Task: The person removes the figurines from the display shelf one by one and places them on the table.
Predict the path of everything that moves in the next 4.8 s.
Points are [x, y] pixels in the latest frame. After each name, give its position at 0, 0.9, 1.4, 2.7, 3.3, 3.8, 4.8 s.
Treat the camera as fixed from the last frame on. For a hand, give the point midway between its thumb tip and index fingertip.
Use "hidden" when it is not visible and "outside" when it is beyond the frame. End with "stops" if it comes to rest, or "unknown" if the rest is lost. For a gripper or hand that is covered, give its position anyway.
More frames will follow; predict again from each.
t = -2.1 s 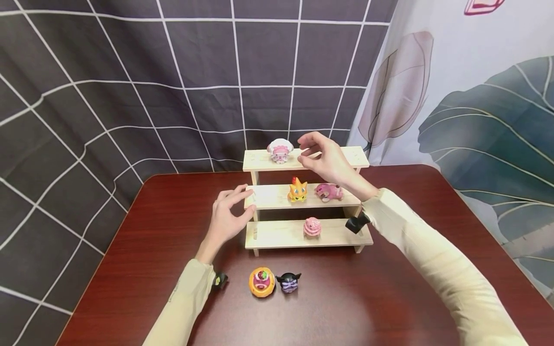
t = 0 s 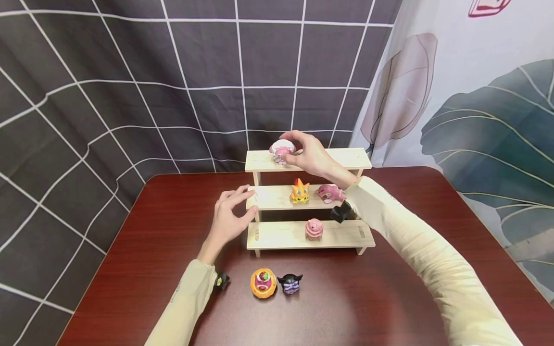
white and pink figurine: [281, 151] [283, 152] [290, 154] [309, 162] [317, 169] [322, 177] [328, 196]
right hand: [286, 148] [288, 150] [293, 152] [313, 160] [321, 168] [325, 176] [332, 196]

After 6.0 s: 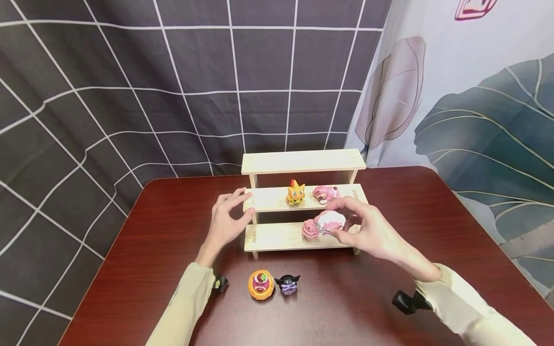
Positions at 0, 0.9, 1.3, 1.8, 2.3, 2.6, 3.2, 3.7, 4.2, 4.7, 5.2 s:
white and pink figurine: [330, 222] [330, 240] [330, 247] [326, 256] [321, 265] [319, 268] [316, 273] [315, 277] stops
right hand: [333, 223] [335, 240] [334, 248] [330, 258] [323, 266] [321, 269] [319, 275] [316, 278] [315, 281] stops

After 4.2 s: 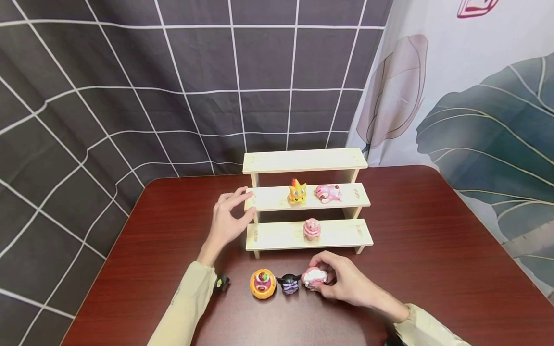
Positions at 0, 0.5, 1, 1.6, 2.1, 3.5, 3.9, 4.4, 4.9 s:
right hand: [316, 280] [316, 281] [315, 282] [315, 282] [319, 280] [344, 245] [349, 229] [353, 211] [352, 200]

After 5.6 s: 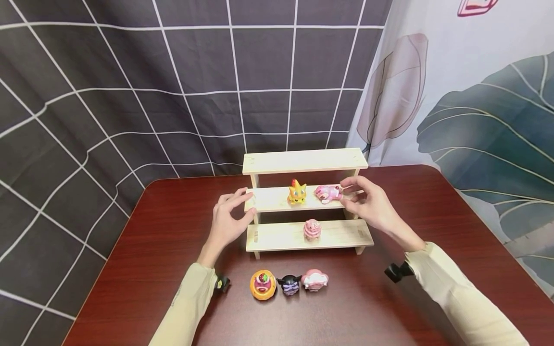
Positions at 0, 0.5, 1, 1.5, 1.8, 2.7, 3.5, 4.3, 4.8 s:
pink bear figurine: [328, 194] [328, 194] [328, 194] [328, 194] [328, 193] [328, 194] [329, 195] [334, 199] [338, 203]
right hand: [346, 194] [342, 191] [338, 192] [335, 194] [335, 195] [334, 195] [337, 196] [342, 200] [346, 205]

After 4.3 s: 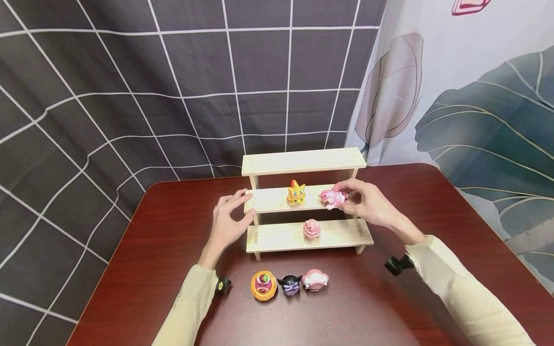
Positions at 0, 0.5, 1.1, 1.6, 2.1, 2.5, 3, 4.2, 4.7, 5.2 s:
pink bear figurine: [333, 199] [337, 203] [341, 209] [346, 216] [349, 225] [350, 233] [350, 242] [349, 263] [347, 271] [344, 275]
right hand: [341, 200] [345, 204] [349, 211] [354, 218] [357, 226] [359, 235] [357, 245] [355, 266] [354, 273] [352, 277]

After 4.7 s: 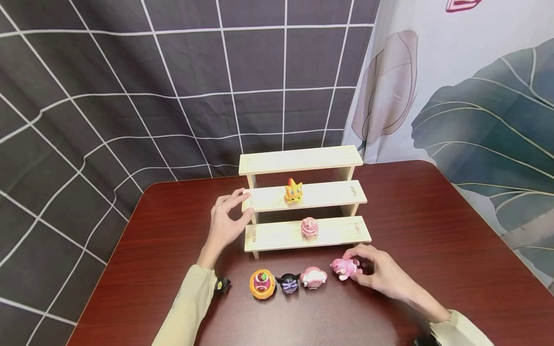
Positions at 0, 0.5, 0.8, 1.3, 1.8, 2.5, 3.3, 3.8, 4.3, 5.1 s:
pink bear figurine: [345, 268] [342, 273] [340, 275] stops
right hand: [352, 270] [350, 274] [348, 277] [347, 279] [347, 280] [346, 279] [353, 268] [354, 250] [346, 227] [321, 197]

